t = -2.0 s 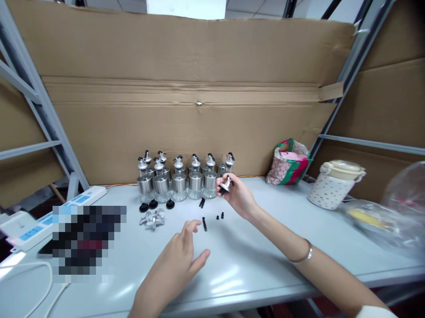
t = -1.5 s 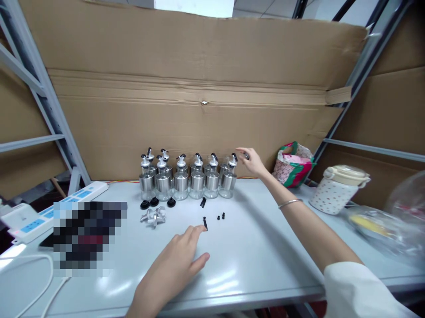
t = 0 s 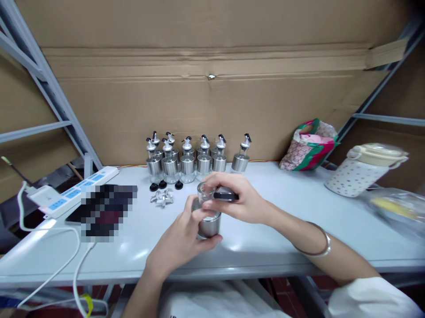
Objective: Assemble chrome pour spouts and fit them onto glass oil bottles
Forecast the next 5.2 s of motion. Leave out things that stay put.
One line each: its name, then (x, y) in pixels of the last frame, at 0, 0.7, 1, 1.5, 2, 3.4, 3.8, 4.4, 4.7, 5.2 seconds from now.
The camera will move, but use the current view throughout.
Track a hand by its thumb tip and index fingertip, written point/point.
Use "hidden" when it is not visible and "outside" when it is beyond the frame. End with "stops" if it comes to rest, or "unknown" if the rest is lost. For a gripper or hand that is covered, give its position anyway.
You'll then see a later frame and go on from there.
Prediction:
glass oil bottle with steel sleeve: (209, 219) (210, 227) (208, 227) (211, 229) (211, 226) hidden hidden (229, 158) stops
assembled chrome and black pour spout: (224, 195) (216, 177) (218, 178) (222, 187) (217, 190) hidden hidden (234, 139) stops
chrome spout body: hidden hidden hidden hidden hidden hidden hidden (168, 199) (169, 198) (210, 203)
left hand: (213, 234)/(210, 213) (212, 238)/(217, 221) (212, 240)/(217, 217) (219, 243)/(224, 228) (223, 242)/(222, 225) (211, 222)/(210, 203) (206, 239)/(207, 220) (206, 238)/(202, 222) (206, 238)/(203, 224) (204, 231)/(203, 227)
right hand: (204, 205)/(207, 198) (222, 189)/(213, 154) (207, 216)/(203, 183) (215, 221)/(214, 194) (217, 209)/(212, 203) unknown

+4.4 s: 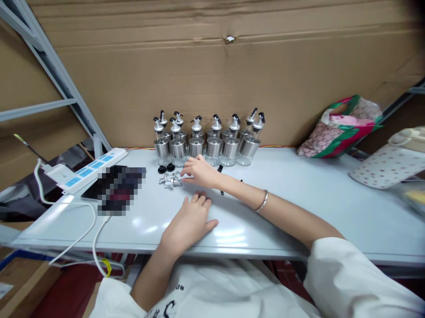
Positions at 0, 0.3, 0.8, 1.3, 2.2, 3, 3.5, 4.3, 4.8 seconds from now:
chrome spout body: (177, 181) (177, 180) (221, 187) (216, 193) (219, 194) (217, 191) (217, 192) (219, 194) (221, 195)
small black spout tip: hidden hidden hidden hidden (235, 181) (222, 185) (223, 188) hidden hidden
left hand: (214, 220)/(211, 205) (215, 220)/(211, 206) (213, 214)/(211, 209) (214, 208)/(225, 204) (216, 210)/(225, 207) (214, 208)/(223, 202) (213, 207)/(224, 203) (206, 213)/(228, 207) (206, 213)/(227, 209)
right hand: (182, 182)/(183, 178) (180, 184)/(182, 183) (217, 181)/(218, 181) (218, 185)/(215, 188) (237, 182)/(235, 182) (223, 188)/(215, 183) (225, 191)/(225, 188) (229, 191)/(217, 189) (228, 193)/(219, 193)

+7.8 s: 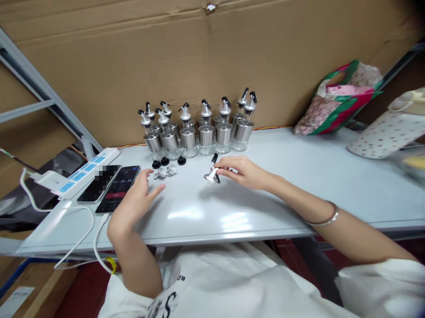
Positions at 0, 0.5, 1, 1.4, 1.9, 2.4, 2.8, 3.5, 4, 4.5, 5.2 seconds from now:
chrome spout body: (212, 175) (214, 167) (218, 159) (221, 159) (219, 165) (219, 170) (216, 172) (216, 176) stops
round black stopper: (181, 161) (185, 158) (188, 157) (203, 171) (205, 173) (205, 172) (207, 173) (211, 176) (211, 176) (210, 178) (213, 182)
small black spout tip: hidden hidden hidden (232, 154) (228, 162) hidden hidden hidden hidden hidden hidden
left hand: (161, 184)/(153, 173) (182, 163)/(186, 157) (184, 158)/(188, 155) (201, 177)/(200, 172) (201, 179)/(200, 177) (203, 178)/(203, 174) (204, 179)/(205, 175) (207, 182)/(213, 177) (207, 182)/(214, 177) (218, 187)/(210, 170) (214, 182)/(210, 176)
right hand: (217, 172)/(211, 173) (222, 165)/(215, 165) (226, 156)/(219, 156) (226, 158)/(225, 159) (224, 166)/(223, 168) (220, 174)/(221, 178) (219, 173)/(219, 179) (218, 176)/(224, 185) (218, 175)/(219, 182) (213, 184)/(206, 178) (215, 187)/(209, 181)

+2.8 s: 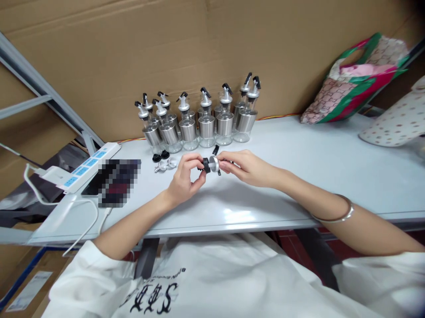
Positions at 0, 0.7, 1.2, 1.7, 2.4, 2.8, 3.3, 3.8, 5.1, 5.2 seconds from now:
round black stopper: (205, 165) (210, 168) (210, 168) (208, 170) (212, 174) (211, 176) (212, 178) (213, 181) (212, 187) (212, 187)
left hand: (203, 172)/(204, 167) (206, 174)/(212, 169) (206, 174)/(213, 169) (217, 179)/(209, 162) (213, 175)/(210, 168) (215, 183)/(223, 174) (214, 183)/(220, 175) (213, 184)/(221, 180) (209, 196)/(226, 193) (209, 196)/(226, 192)
right hand: (219, 165)/(218, 171) (218, 167)/(223, 177) (217, 167)/(219, 174) (212, 177)/(206, 170) (215, 180)/(209, 173) (214, 183)/(212, 180) (218, 182)/(211, 182) (218, 183)/(213, 182) (220, 192)/(219, 187) (219, 193)/(220, 187)

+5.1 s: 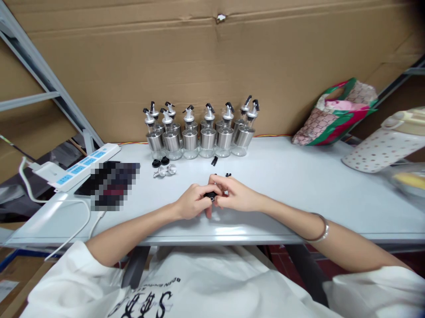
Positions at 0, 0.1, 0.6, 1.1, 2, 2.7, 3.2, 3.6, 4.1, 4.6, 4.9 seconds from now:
round black stopper: (211, 196) (211, 196) (211, 195) (212, 197) (210, 186) (209, 181) (202, 182) (202, 182) stops
left hand: (207, 204)/(223, 203) (207, 205)/(223, 202) (207, 206)/(222, 199) (207, 206)/(222, 202) (212, 195)/(211, 178) (212, 188)/(210, 175) (203, 186)/(209, 178) (204, 185)/(207, 182) (204, 186)/(206, 182) (202, 186)/(207, 183) (203, 189)/(208, 186)
right hand: (218, 201)/(218, 196) (218, 202)/(218, 197) (215, 201)/(216, 195) (216, 202)/(218, 197) (211, 190)/(210, 183) (214, 183)/(214, 181) (225, 169)/(222, 170) (219, 179)/(214, 176) (219, 179)/(219, 181) (219, 171)/(217, 173) (216, 171)/(218, 171)

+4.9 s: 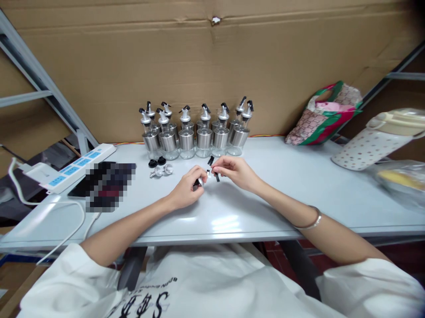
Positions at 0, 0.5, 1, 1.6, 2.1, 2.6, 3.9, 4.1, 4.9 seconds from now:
black spout lever: (216, 177) (213, 180) (213, 181) (213, 183) (213, 185) (213, 185) (212, 183) stops
left hand: (200, 188)/(204, 185) (209, 186)/(208, 182) (210, 190)/(206, 181) (211, 191)/(205, 182) (214, 195)/(204, 181) (215, 195)/(203, 181) (214, 195)/(204, 180) (215, 194)/(203, 180) (214, 191)/(204, 180)
right hand: (213, 171)/(214, 171) (209, 176)/(213, 174) (213, 178)/(213, 176) (215, 185)/(209, 178) (216, 187)/(210, 180) (214, 189)/(208, 182) (213, 188)/(214, 180) (213, 187)/(216, 181) (213, 186)/(217, 178)

